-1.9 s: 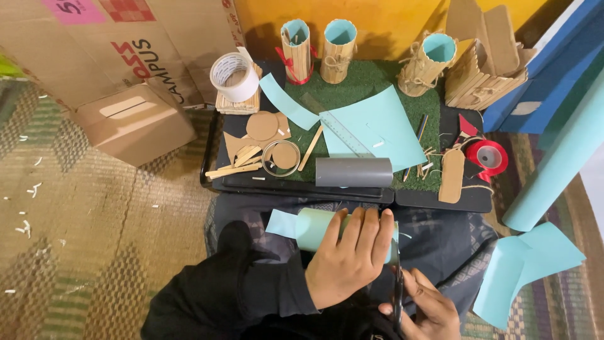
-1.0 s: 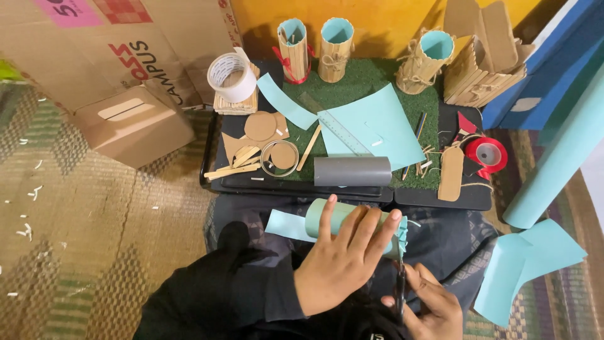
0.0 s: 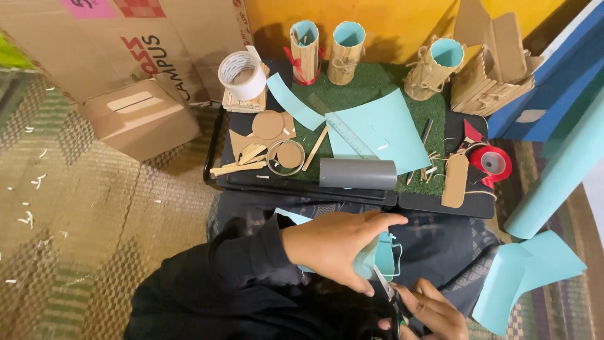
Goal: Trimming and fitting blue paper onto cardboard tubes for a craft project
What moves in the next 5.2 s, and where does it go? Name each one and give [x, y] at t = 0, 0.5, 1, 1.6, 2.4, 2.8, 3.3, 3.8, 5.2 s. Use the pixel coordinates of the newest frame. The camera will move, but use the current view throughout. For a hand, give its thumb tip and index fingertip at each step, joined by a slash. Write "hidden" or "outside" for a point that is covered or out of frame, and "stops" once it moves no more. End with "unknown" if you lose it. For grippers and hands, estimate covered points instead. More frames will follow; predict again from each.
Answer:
light blue paper tube: [363, 253] [364, 255] [364, 226] [331, 186] [423, 184] [433, 189] [436, 205] [438, 211] [343, 175]
gray tube: [358, 174] [358, 174] [358, 174] [358, 174] [358, 174] [357, 167] [361, 179] [333, 165] [331, 121]
green-handled scissors: [392, 297] [391, 297] [433, 279] [425, 151] stops
left hand: [363, 293]/[399, 217] [363, 293]/[400, 215] [375, 268]/[391, 177] [322, 132]/[334, 137] [353, 154]/[354, 137] [365, 181]/[376, 148] [366, 195]/[390, 166] [335, 151]/[334, 128] [358, 126]/[321, 82]
right hand: [383, 324]/[390, 287] [378, 329]/[388, 287] [415, 295]/[433, 257] [421, 166]/[434, 158] [445, 205]/[465, 177] [456, 198]/[458, 179] [451, 221]/[465, 203] [451, 230]/[501, 186] [331, 173]/[380, 122]

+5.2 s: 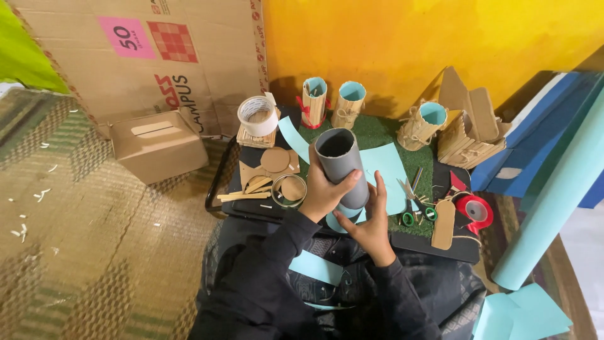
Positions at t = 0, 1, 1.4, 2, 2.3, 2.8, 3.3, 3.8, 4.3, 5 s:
gray tube: [343, 168] [339, 173] [336, 170] [347, 168] [350, 165] [354, 163] [355, 160] [354, 160] [353, 158] [349, 155]
left hand: [363, 175]/[333, 135] [351, 185]/[338, 142] [341, 183]/[326, 140] [354, 181]/[344, 140] [358, 176]/[344, 137] [367, 172]/[347, 135] [370, 166]/[343, 128] [371, 161]/[342, 126] [370, 157]/[341, 123] [370, 151]/[336, 120]
right hand: [334, 214]/[380, 173] [329, 221]/[345, 186] [331, 218]/[343, 187] [331, 219]/[344, 191] [332, 219]/[344, 192] [331, 217]/[345, 191] [332, 212]/[360, 206] [343, 208]/[359, 205] [346, 209]/[352, 201] [342, 206]/[354, 194]

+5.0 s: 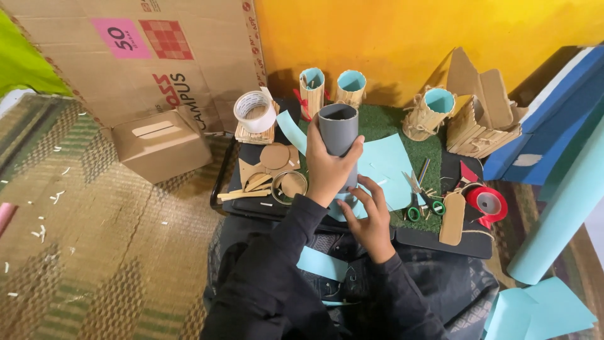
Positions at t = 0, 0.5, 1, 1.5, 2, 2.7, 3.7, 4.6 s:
light blue paper tube: [343, 208] [345, 205] [343, 200] [345, 188] [346, 185] [347, 187] [346, 190] [338, 191]
gray tube: [339, 147] [343, 143] [348, 144] [354, 137] [358, 137] [364, 139] [376, 151] [392, 162]
left hand: [365, 140]/[327, 109] [370, 136]/[328, 106] [375, 143]/[332, 105] [374, 197]/[320, 145] [362, 187]/[328, 148] [360, 190]/[327, 150] [364, 194]/[348, 169] [366, 196]/[348, 169]
right hand: [339, 199]/[351, 187] [339, 193]/[352, 188] [349, 177]/[379, 133] [346, 169]/[358, 133] [347, 168]/[363, 133] [350, 173]/[368, 130] [349, 178]/[366, 144] [359, 184]/[375, 153]

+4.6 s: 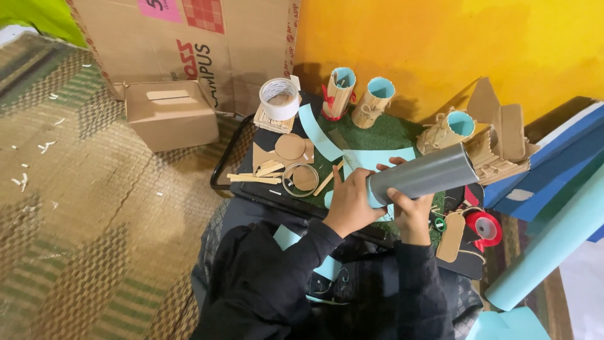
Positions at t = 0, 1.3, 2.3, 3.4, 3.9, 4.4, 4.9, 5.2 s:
light blue paper tube: [357, 195] [358, 208] [366, 216] [357, 214] [355, 215] [352, 218] [359, 233] [358, 234]
gray tube: [422, 176] [465, 198] [468, 201] [441, 187] [434, 188] [432, 192] [426, 191] [429, 198]
left hand: [384, 204]/[372, 175] [397, 214]/[389, 190] [400, 227]/[399, 176] [371, 225]/[382, 183] [365, 227]/[374, 182] [370, 229]/[371, 185] [378, 248]/[375, 210] [379, 254]/[378, 214]
right hand: [386, 191]/[405, 164] [417, 210]/[442, 180] [413, 220]/[452, 186] [421, 199]/[460, 193] [395, 211]/[460, 195] [384, 215]/[415, 194] [402, 224]/[412, 183] [386, 233]/[403, 194]

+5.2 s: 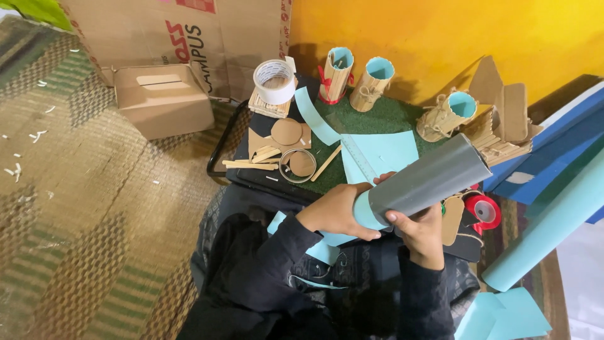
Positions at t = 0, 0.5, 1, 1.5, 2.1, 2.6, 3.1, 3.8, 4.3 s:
light blue paper tube: [357, 218] [355, 226] [355, 222] [354, 213] [364, 214] [367, 215] [360, 215] [365, 202] [359, 191]
gray tube: [429, 179] [430, 180] [429, 185] [434, 278] [445, 288] [467, 286] [456, 282] [416, 291] [419, 250]
left hand: [378, 237]/[377, 197] [371, 242]/[375, 207] [374, 242]/[374, 197] [376, 217]/[384, 197] [384, 218]/[392, 210] [383, 254]/[411, 214] [382, 235]/[406, 212] [396, 228]/[405, 220] [395, 213]/[404, 203]
right hand: [385, 217]/[403, 176] [388, 215]/[403, 178] [375, 218]/[402, 183] [382, 268]/[441, 230] [393, 286]/[425, 244] [407, 284]/[437, 238] [397, 278]/[426, 232] [389, 251]/[395, 237] [432, 303]/[497, 255]

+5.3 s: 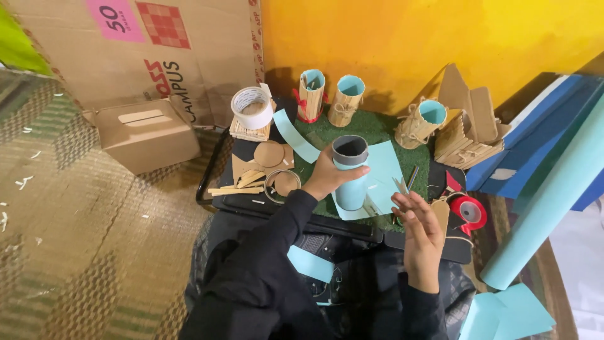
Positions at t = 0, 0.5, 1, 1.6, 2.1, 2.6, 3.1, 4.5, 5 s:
light blue paper tube: [350, 181] [359, 183] [338, 171] [337, 191] [358, 204] [339, 216] [352, 232] [343, 244] [334, 240]
gray tube: [350, 168] [360, 177] [335, 166] [333, 189] [355, 202] [340, 220] [353, 237] [344, 248] [334, 246]
left hand: [364, 171]/[359, 148] [374, 194]/[364, 163] [345, 151]/[345, 156] [325, 168]/[336, 175] [332, 202]/[294, 177] [350, 224]/[353, 197] [357, 224]/[350, 193] [353, 254]/[358, 227] [357, 250]/[349, 219]
right hand: [409, 216]/[411, 194] [402, 214]/[406, 197] [396, 214]/[401, 197] [397, 209]/[411, 189] [353, 230]/[389, 196] [340, 275]/[360, 204] [356, 265]/[375, 231] [350, 277]/[369, 243] [395, 210]/[411, 200]

